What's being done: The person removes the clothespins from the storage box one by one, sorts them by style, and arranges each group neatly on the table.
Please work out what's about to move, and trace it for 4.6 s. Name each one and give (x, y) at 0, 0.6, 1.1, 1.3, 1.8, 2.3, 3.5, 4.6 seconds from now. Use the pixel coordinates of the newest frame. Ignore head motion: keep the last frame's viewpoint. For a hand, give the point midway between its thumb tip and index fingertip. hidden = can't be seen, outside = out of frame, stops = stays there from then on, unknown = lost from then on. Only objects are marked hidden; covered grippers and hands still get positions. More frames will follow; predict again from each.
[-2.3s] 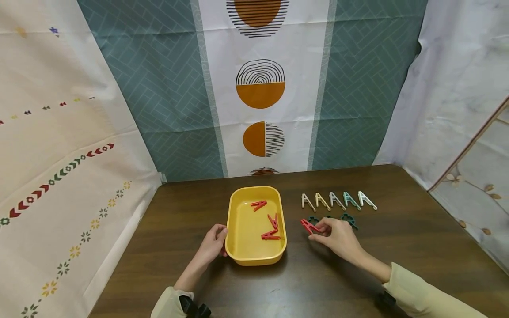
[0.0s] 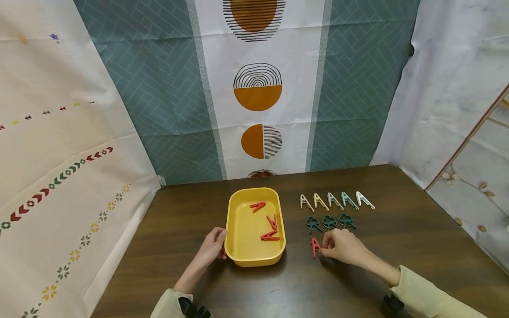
red clothespin: (270, 237) (270, 237) (270, 237) (270, 237) (270, 237) (265, 236) (257, 242) (262, 233)
right hand: (320, 252) (293, 230) (273, 227) (268, 230) (264, 237) (258, 239) (256, 243) (261, 235)

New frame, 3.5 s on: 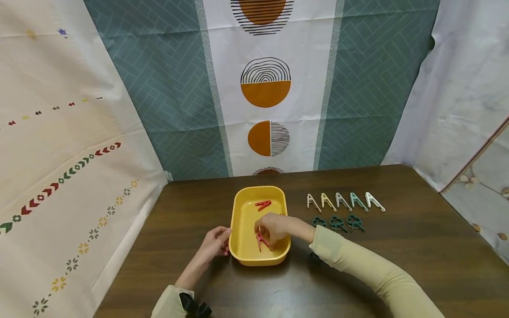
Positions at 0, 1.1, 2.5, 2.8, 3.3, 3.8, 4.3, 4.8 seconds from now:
red clothespin: (262, 241) (267, 233) (298, 230) (304, 231) (315, 234) (326, 237) (335, 245) (338, 247)
right hand: (260, 242) (266, 235) (296, 231) (303, 233) (315, 236) (324, 238) (334, 246) (336, 249)

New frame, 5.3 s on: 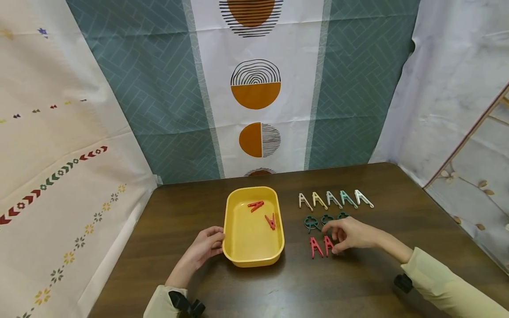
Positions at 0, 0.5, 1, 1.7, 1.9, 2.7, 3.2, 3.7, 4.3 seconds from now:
red clothespin: (256, 205) (256, 205) (256, 205) (256, 205) (256, 205) (256, 205) (252, 207) (241, 217) (240, 222)
right hand: (325, 242) (303, 229) (285, 221) (264, 210) (260, 209) (252, 212) (251, 215) (240, 222) (238, 225)

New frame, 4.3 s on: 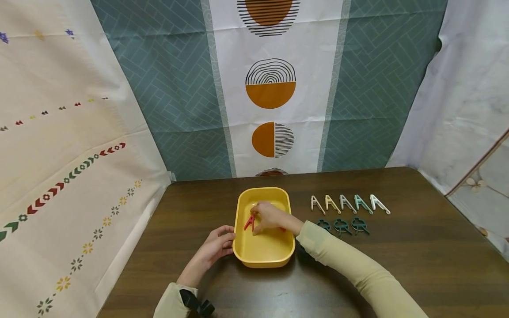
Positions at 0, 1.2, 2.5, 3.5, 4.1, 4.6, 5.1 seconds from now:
red clothespin: (251, 222) (254, 217) (266, 214) (289, 209) (298, 215) (306, 223) (315, 226)
right hand: (249, 224) (252, 218) (264, 216) (287, 211) (297, 216) (303, 224) (313, 228)

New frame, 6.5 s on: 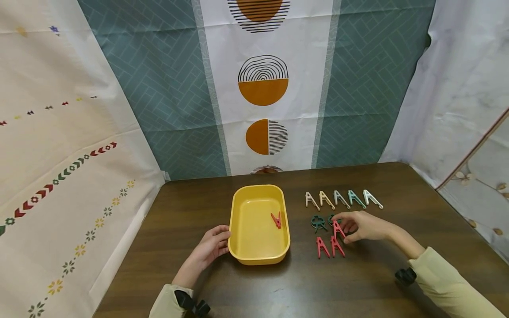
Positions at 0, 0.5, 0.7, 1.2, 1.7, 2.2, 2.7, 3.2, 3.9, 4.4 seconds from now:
red clothespin: (338, 230) (346, 237) (348, 239) stops
right hand: (336, 230) (344, 239) (346, 241) (346, 243) (345, 242) (334, 230) (320, 223) (307, 219) (292, 214) (280, 213)

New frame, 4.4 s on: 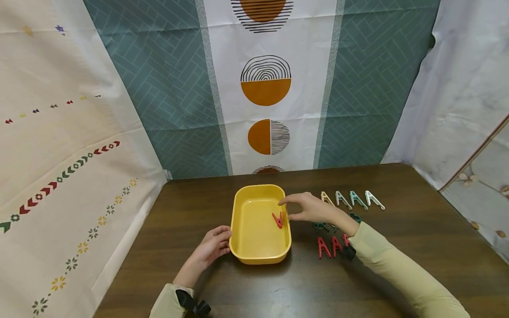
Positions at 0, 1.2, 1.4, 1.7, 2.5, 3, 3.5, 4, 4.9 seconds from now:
red clothespin: (278, 221) (278, 221) (278, 218) (274, 217) (262, 225) (263, 226) (263, 225) (266, 217) (295, 219)
right hand: (281, 212) (271, 220) (273, 222) (270, 220) (259, 225) (258, 226) (262, 230) (263, 221) (291, 221)

